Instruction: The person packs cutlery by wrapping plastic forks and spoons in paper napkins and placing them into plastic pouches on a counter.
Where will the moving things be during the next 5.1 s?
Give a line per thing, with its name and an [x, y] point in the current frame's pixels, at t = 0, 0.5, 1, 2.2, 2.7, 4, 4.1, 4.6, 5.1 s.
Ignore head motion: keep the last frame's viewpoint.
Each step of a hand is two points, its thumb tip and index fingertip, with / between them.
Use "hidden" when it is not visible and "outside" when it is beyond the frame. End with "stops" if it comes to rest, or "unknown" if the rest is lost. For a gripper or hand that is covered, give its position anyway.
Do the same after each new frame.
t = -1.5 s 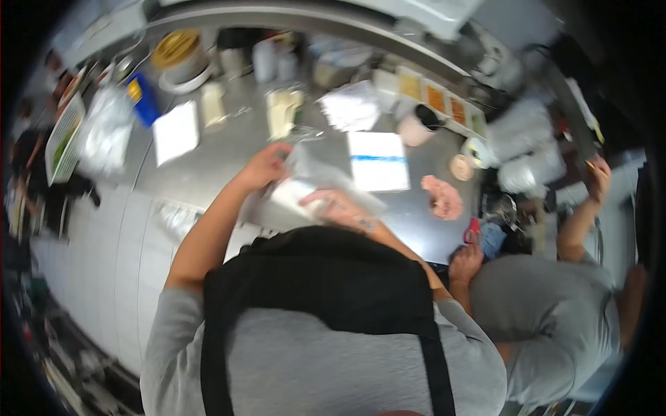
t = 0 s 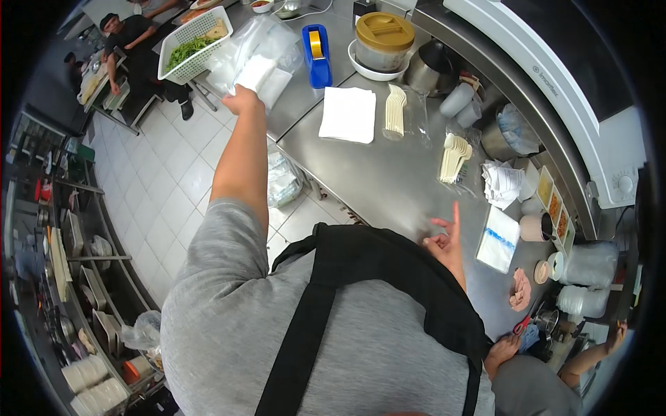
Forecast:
white paper napkin: hidden hidden [351, 112] [395, 187] stops
left hand: [239, 81]/[230, 93] [286, 97]/[278, 78] [350, 141]/[352, 130] [386, 207]/[392, 199] [403, 203]/[406, 193] [448, 192]/[456, 188] [449, 190]/[456, 186] [460, 186]/[466, 175] [453, 173]/[456, 169]
right hand: [428, 242]/[457, 205] [405, 219]/[408, 209] [416, 179]/[416, 175] [457, 233]/[457, 234] [457, 190]/[460, 186] [462, 192]/[467, 190] [462, 193]/[466, 190] [469, 210]/[470, 209] [465, 190]/[470, 184]

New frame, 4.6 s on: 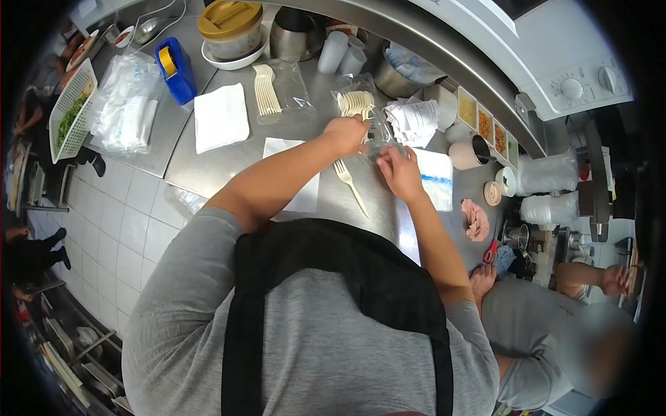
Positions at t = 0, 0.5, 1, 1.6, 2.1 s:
cream plastic spoon: hidden hidden [374, 129] [390, 157] [389, 154]
clear bag of plastic spoons: [361, 112] [362, 111] [364, 119] [361, 128] [361, 128]
left hand: [361, 143]/[365, 128] [350, 132]/[351, 126] [349, 137]/[352, 126] [268, 217]/[290, 163] [173, 257]/[167, 249]
right hand: [380, 164]/[381, 163] [369, 145]/[373, 136] [374, 146]/[379, 150] [389, 193]/[400, 186] [393, 181]/[401, 174]

